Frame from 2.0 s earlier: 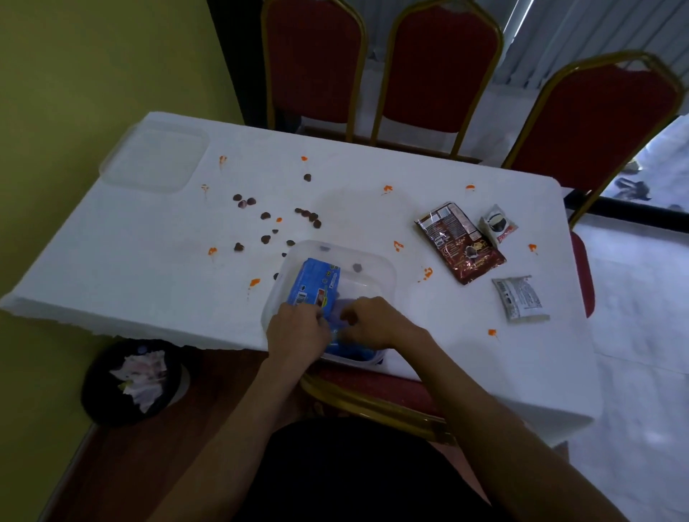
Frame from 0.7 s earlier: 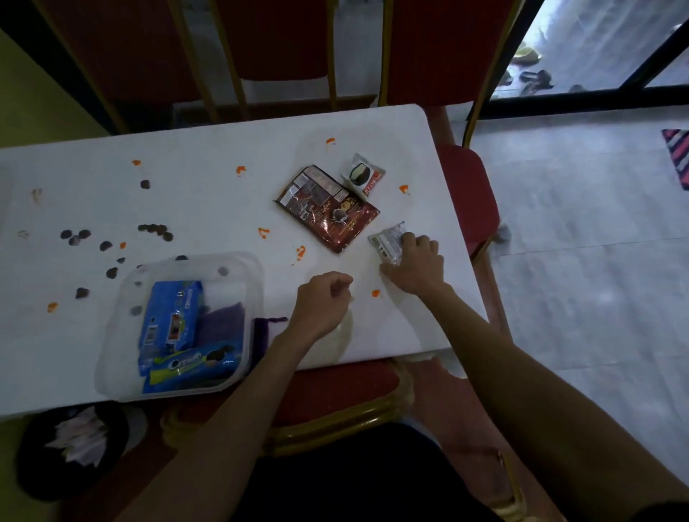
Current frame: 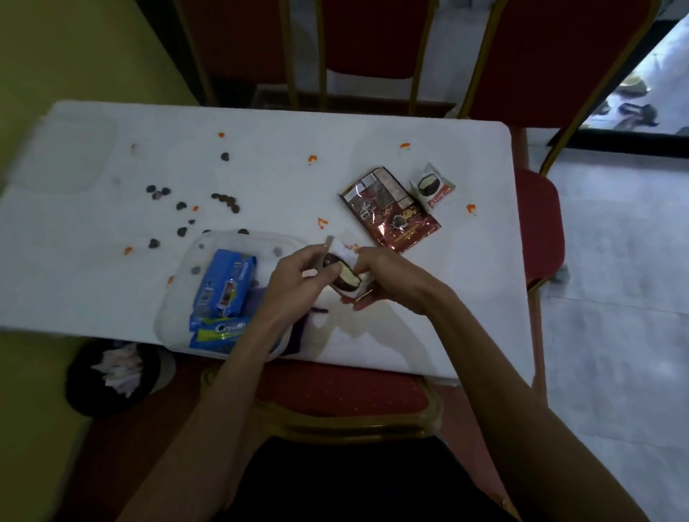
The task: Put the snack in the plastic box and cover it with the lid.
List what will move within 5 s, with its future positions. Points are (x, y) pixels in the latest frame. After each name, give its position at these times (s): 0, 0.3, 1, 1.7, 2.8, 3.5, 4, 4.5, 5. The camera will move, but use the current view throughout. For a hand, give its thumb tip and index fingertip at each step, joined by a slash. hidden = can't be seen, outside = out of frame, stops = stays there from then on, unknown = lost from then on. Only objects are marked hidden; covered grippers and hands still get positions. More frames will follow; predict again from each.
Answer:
white Choco Pie packet: (344, 271) (248, 286) (251, 303) (266, 306) stops
white Choco Pie packet: (432, 186) (432, 186) (432, 186) (432, 186) (384, 167) (267, 267) (270, 275) (261, 278) (261, 279)
left hand: (337, 266)/(338, 249) (246, 276)/(253, 278) (244, 307)/(254, 280) (269, 234)/(284, 222) (337, 185)/(339, 174) (243, 266)/(255, 269) (255, 289)/(257, 280) (268, 305)/(255, 280) (269, 312)/(273, 297)
right hand: (354, 271)/(344, 281) (253, 279)/(263, 271) (271, 289)/(274, 289) (311, 245)/(311, 223) (378, 178)/(385, 183) (279, 287)/(272, 270) (274, 297)/(280, 284) (277, 275)/(274, 266) (264, 274)/(280, 273)

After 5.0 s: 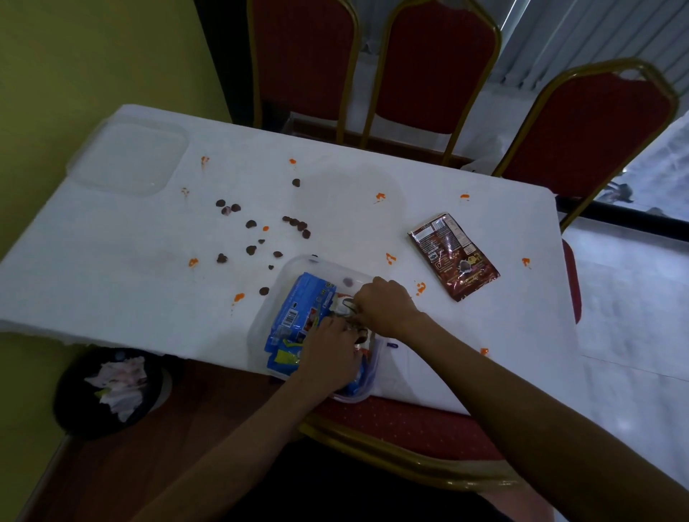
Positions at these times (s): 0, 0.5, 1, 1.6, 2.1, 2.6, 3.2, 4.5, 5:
white Choco Pie packet: (346, 308) (343, 311) (350, 310) (364, 309) (364, 309) (364, 309) (364, 309) hidden hidden
brown Koko Krunch packet: (453, 255) (453, 255) (453, 255) (453, 255) (453, 255) (458, 255) (420, 246) (336, 328) (338, 331)
left hand: (360, 342)/(358, 327) (358, 345)/(355, 336) (348, 348)/(350, 322) (363, 302)/(358, 273) (441, 286)/(442, 265) (432, 287)/(435, 271) (384, 227)/(401, 253) (315, 328)/(315, 296) (316, 329)/(321, 297)
right hand: (355, 305)/(365, 304) (351, 318)/(340, 296) (368, 330)/(361, 317) (392, 303)/(381, 288) (466, 289)/(459, 283) (468, 285)/(477, 291) (436, 258)/(435, 256) (334, 361)/(337, 332) (345, 340)/(342, 328)

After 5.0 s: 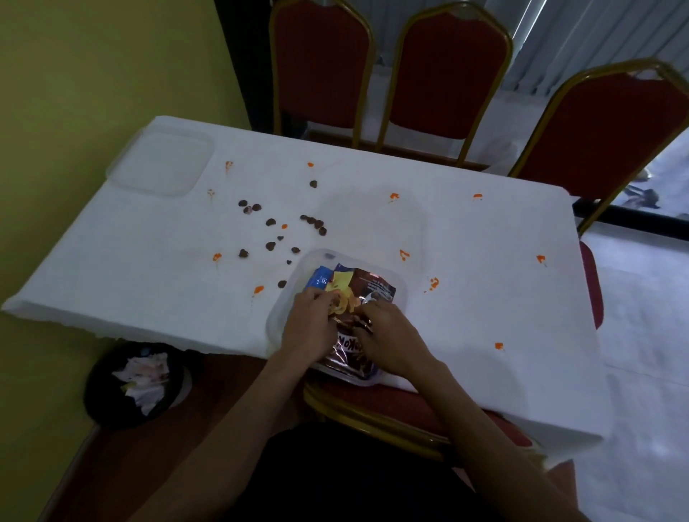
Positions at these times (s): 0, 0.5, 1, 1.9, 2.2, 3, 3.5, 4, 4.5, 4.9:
clear plastic lid: (160, 161) (160, 161) (160, 161) (165, 167) (157, 166) (213, 157) (316, 261) (342, 306) (343, 310) (340, 313)
left hand: (330, 318)/(336, 288) (313, 277)/(310, 254) (230, 246)/(236, 232) (176, 193)/(178, 186) (160, 185)/(163, 185) (126, 175)/(132, 166) (239, 251)/(254, 257) (286, 282)/(293, 286) (293, 291)/(295, 289) (290, 293)/(292, 294)
right hand: (358, 328)/(355, 317) (331, 271)/(324, 265) (254, 232)/(252, 231) (198, 207)/(199, 208) (190, 207)/(188, 206) (228, 174)/(236, 191) (352, 267)/(352, 287) (383, 313)/(388, 349) (386, 317)/(405, 344) (387, 323)/(401, 347)

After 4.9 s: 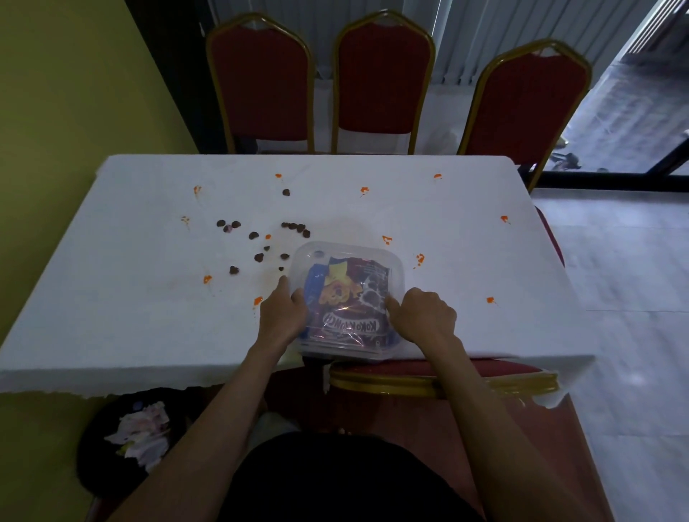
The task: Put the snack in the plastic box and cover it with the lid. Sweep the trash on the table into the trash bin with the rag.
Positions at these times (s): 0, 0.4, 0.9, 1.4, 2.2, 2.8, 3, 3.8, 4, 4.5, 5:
clear plastic box: (346, 302) (346, 302) (346, 304) (322, 297) (114, 200) (115, 159) stops
clear plastic lid: (346, 298) (344, 299) (344, 300) (318, 293) (100, 192) (105, 152) (114, 151) stops
purple rag: hidden hidden hidden (372, 341) (372, 341) (372, 341) (372, 341) (372, 341) (372, 341) (372, 341) (347, 341)
left hand: (296, 287)/(298, 290) (306, 296)/(292, 292) (298, 290)/(291, 298) (268, 286)/(254, 300) (48, 194)/(59, 224) (59, 147)/(56, 156) (69, 147)/(65, 157) (83, 209)/(80, 205) (113, 230)/(118, 224) (210, 271)/(216, 264) (301, 317)/(309, 308)
right hand: (393, 294)/(411, 313) (386, 283)/(402, 306) (379, 283)/(403, 303) (351, 273)/(371, 300) (137, 178)/(167, 202) (140, 148)/(164, 166) (144, 148)/(169, 165) (146, 188)/(163, 180) (156, 218)/(167, 209) (239, 266)/(244, 257) (336, 340)/(341, 305)

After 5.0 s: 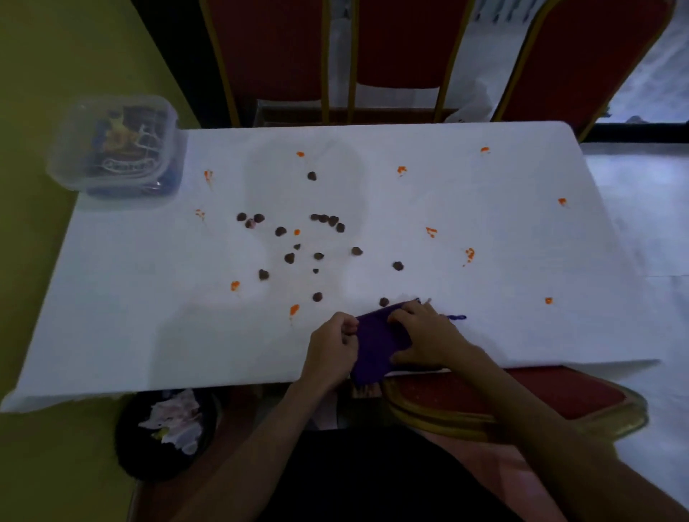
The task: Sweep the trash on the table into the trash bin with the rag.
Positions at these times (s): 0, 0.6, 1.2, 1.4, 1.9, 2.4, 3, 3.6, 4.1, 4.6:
purple rag: (388, 342) (391, 342) (350, 282) (337, 271) (381, 282) (311, 275) (372, 232) (349, 227) (350, 196) (313, 196)
left hand: (350, 335)/(357, 325) (351, 331)/(355, 325) (246, 338)/(256, 329) (238, 330)/(249, 322) (218, 324)/(225, 313) (230, 331)/(204, 310) (222, 336)/(197, 310) (197, 310)/(173, 296) stops
right hand: (389, 358)/(389, 316) (397, 354)/(401, 334) (332, 279)/(359, 256) (327, 263)/(346, 242) (368, 259)/(366, 265) (281, 274)/(300, 245) (343, 225)/(362, 210) (320, 221)/(330, 197) (319, 191)/(326, 171) (283, 186)/(285, 168)

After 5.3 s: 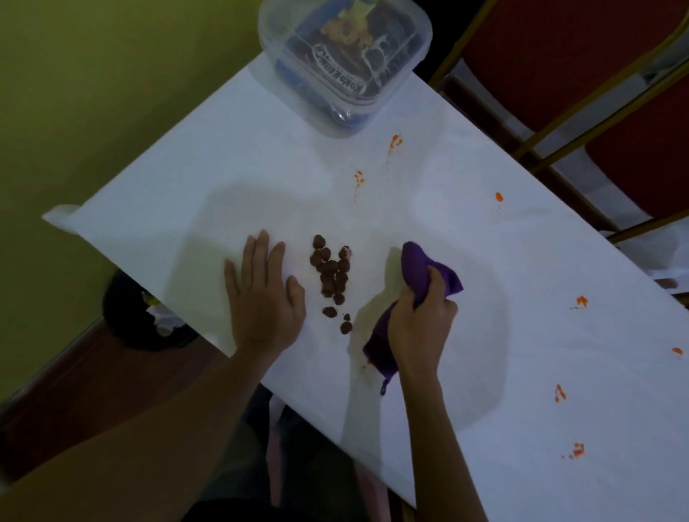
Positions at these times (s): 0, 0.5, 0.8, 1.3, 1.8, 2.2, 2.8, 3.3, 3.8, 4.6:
purple rag: (415, 296) (352, 272) (356, 276) (325, 211) (225, 184) (273, 193) (272, 152) (267, 174) (242, 195) hidden
left hand: (288, 279)/(273, 245) (264, 268)/(264, 240) (175, 237)/(164, 206) (179, 239)/(166, 208) (179, 237)/(167, 206) (177, 238)/(165, 207) (175, 237)/(165, 207) (166, 238)/(163, 207) (128, 296)/(121, 261) (144, 373)/(135, 357)
right hand: (415, 289)/(436, 268) (348, 267)/(381, 248) (351, 273)/(383, 255) (325, 210)/(352, 189) (245, 206)/(235, 173) (283, 214)/(286, 181) (287, 177)/(283, 150) (257, 181)/(268, 156) (140, 263)/(122, 237) (178, 328)/(184, 305)

